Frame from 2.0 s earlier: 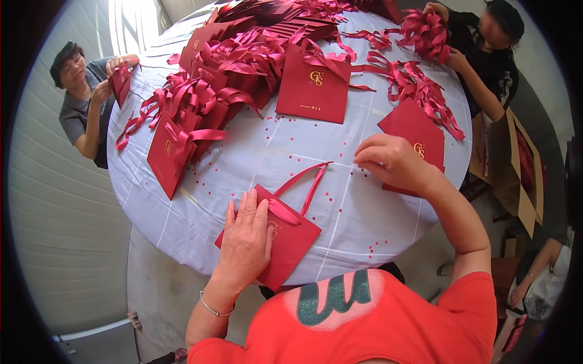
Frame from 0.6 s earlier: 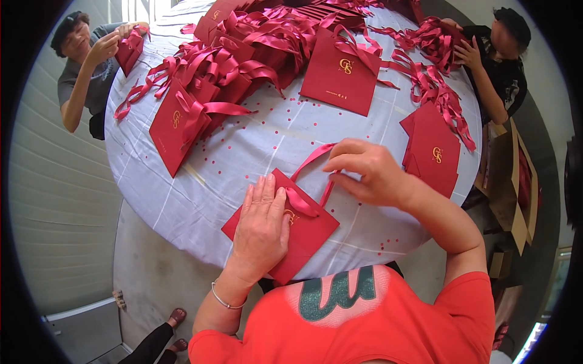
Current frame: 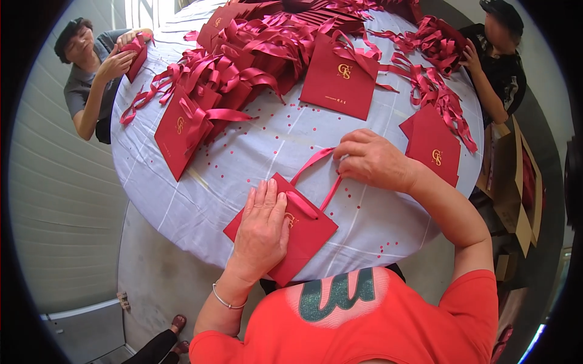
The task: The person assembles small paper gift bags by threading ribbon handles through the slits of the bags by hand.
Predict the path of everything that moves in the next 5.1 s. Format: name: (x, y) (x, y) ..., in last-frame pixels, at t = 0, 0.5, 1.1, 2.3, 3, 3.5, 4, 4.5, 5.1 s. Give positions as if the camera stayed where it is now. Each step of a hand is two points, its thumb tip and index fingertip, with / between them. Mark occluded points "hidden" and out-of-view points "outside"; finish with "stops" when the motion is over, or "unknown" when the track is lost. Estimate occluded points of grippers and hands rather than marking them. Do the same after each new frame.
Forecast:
red paper gift bag: (287, 229) (290, 228) (287, 228) (371, 240) (346, 214) (345, 211) (341, 213) stops
pink satin ribbon: (332, 187) (334, 186) (332, 189) (373, 156) (349, 140) stops
pink satin ribbon: hidden hidden hidden hidden hidden (409, 79) (401, 58) (353, 151) (381, 137)
left hand: (285, 218)/(283, 193) (284, 216)/(284, 190) (283, 219)/(283, 196) (289, 215)/(289, 190) (333, 199)/(332, 187) (337, 201)/(338, 188) (341, 199)/(337, 189) (357, 169)/(367, 175) (338, 163)/(341, 175)
right hand: (347, 175)/(346, 167) (342, 154)/(335, 145) (356, 168)/(342, 156) (403, 133)/(405, 108) (438, 155)/(444, 144) (407, 93)/(413, 90) (407, 60)/(409, 63) (358, 144)/(356, 139) (426, 98)/(416, 97)

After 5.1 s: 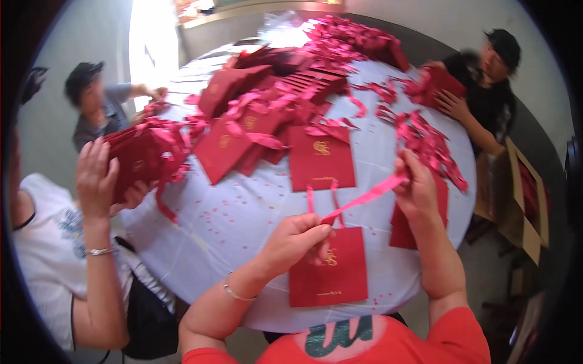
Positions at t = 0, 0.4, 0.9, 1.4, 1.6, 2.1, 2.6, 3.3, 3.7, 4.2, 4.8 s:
pink satin ribbon: (366, 197) (371, 199) (373, 227) (376, 230) (378, 237) (379, 227) (374, 218) (382, 204) (383, 205) (381, 209) (381, 213)
left hand: (326, 227)/(330, 238) (330, 229)/(331, 238) (331, 290)/(317, 293) (325, 298)/(321, 301) (325, 303)/(323, 305) (325, 297)/(325, 299) (311, 219)/(315, 208) (329, 259)/(327, 233) (330, 252)/(326, 239) (328, 249)/(329, 241) (331, 248)/(333, 244)
right hand: (408, 151)/(398, 152) (428, 146)/(415, 146) (419, 144)/(397, 145) (430, 144)/(414, 136) (428, 145)/(411, 136) (431, 139)/(421, 130) (416, 148)/(405, 141) (359, 237)/(357, 232) (351, 245)/(350, 238) (348, 251)/(355, 250) (347, 257)/(349, 254)

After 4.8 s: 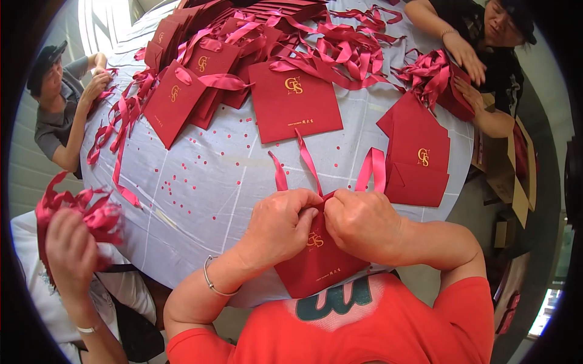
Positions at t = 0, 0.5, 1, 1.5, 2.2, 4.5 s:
red paper gift bag: (319, 248) (320, 251) (326, 256) (332, 261) (337, 262) (323, 260)
pink satin ribbon: (373, 164) (375, 161) (360, 225) (375, 234) (370, 236) (366, 235)
left hand: (313, 209)/(316, 203) (315, 213)/(319, 204) (323, 223)/(322, 207) (335, 230)/(337, 225) (336, 237)/(340, 236) (330, 210)/(327, 204)
right hand: (334, 219)/(336, 216) (332, 216)/(340, 207) (339, 201)/(348, 199) (346, 217)/(338, 214) (340, 221)/(342, 221) (391, 265)/(375, 254)

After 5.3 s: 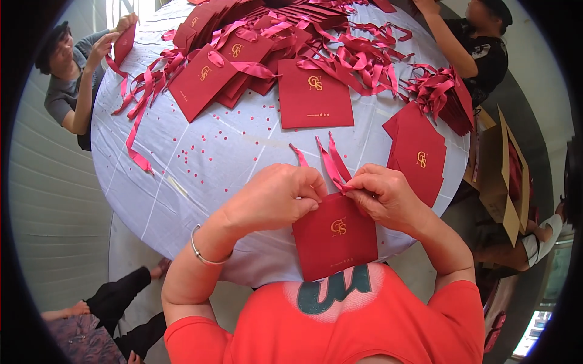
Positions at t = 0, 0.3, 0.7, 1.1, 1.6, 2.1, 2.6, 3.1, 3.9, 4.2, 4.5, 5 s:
red paper gift bag: (334, 235) (336, 234) (333, 236) (332, 239) (331, 238) (330, 239) (334, 240) (347, 241) (335, 233) (331, 236) (322, 229) (319, 92)
pink satin ribbon: (344, 180) (355, 198) (340, 176) (339, 175) (338, 175) (335, 170) (346, 229) (353, 245) (318, 67) stops
left hand: (312, 203)/(318, 192) (303, 206)/(312, 205) (303, 205)/(310, 207) (306, 204)/(311, 208) (308, 203)/(312, 208) (306, 204)/(311, 210) (303, 212)/(310, 208) (312, 231)/(310, 217) (299, 194)/(289, 190) (312, 194)/(284, 203) (300, 168)/(296, 177) (273, 131)/(264, 119)
right hand: (352, 194)/(348, 187) (351, 187)/(347, 181) (336, 213)/(339, 207) (335, 221)/(333, 213) (327, 217)/(329, 213) (322, 213)/(323, 209) (326, 199)/(322, 193) (319, 221)/(308, 211) (357, 172)/(366, 166) (352, 200)/(355, 189) (345, 189)/(346, 187) (340, 81)/(355, 71)

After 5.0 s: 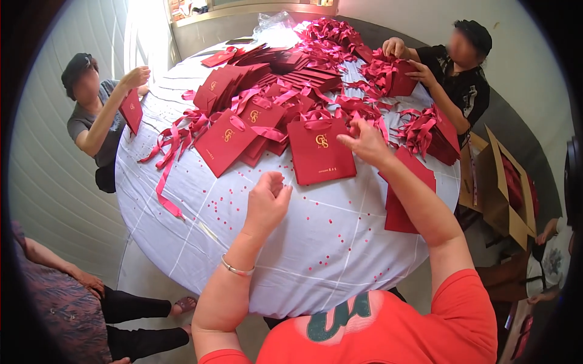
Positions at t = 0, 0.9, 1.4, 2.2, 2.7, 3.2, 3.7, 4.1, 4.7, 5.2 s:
red paper gift bag: (405, 200) (405, 200) (405, 200) (396, 209) (345, 258) (335, 269) (337, 269) (332, 270) stops
pink satin ribbon: hidden (371, 129) (394, 156) (403, 172) (349, 205) (358, 208) (367, 200) (360, 200) (364, 205) (368, 208)
left hand: (287, 185)/(279, 176) (294, 204)/(290, 190) (296, 209)/(293, 192) (317, 214)/(317, 196) (332, 233)/(333, 221) (324, 238)/(317, 233) (332, 247)/(332, 236) (332, 240)/(328, 234) (330, 235)/(333, 240) (329, 238)/(338, 238)
right hand: (338, 138)/(349, 127) (384, 131)/(382, 128) (410, 160)/(411, 153) (407, 186)/(409, 182) (351, 209)/(352, 213) (365, 225)/(364, 229) (372, 209)/(369, 211) (389, 240)/(381, 236) (361, 247)/(360, 237) (362, 244)/(361, 238)

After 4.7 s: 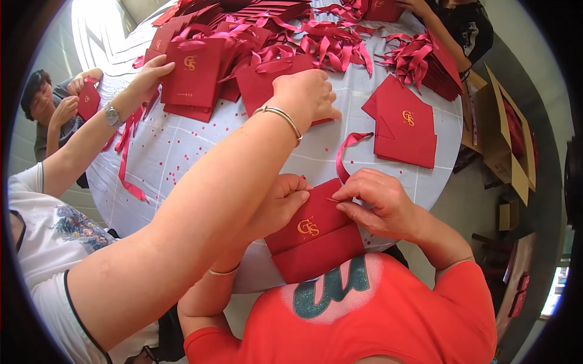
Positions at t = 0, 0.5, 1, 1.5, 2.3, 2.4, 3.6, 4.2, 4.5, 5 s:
pink satin ribbon: (344, 155) (351, 158) (350, 157) (348, 156) (346, 214) (348, 216) (341, 199) (328, 202) (346, 213) (357, 193)
left hand: (306, 193)/(311, 197) (304, 196)/(317, 195) (310, 205)/(325, 200) (311, 203)/(319, 202) (313, 205)/(312, 199) (318, 207)/(315, 201) (312, 203)/(308, 199) (312, 195)/(304, 193) (311, 195)/(303, 194) (310, 196)/(310, 178)
right hand: (344, 208)/(340, 197) (345, 204)/(343, 198) (340, 207)/(339, 201) (336, 204)/(335, 199) (329, 186)/(335, 184) (329, 190)/(335, 187) (300, 125)/(305, 129) (352, 228)/(365, 221) (363, 234)/(367, 225) (399, 220)/(391, 197)

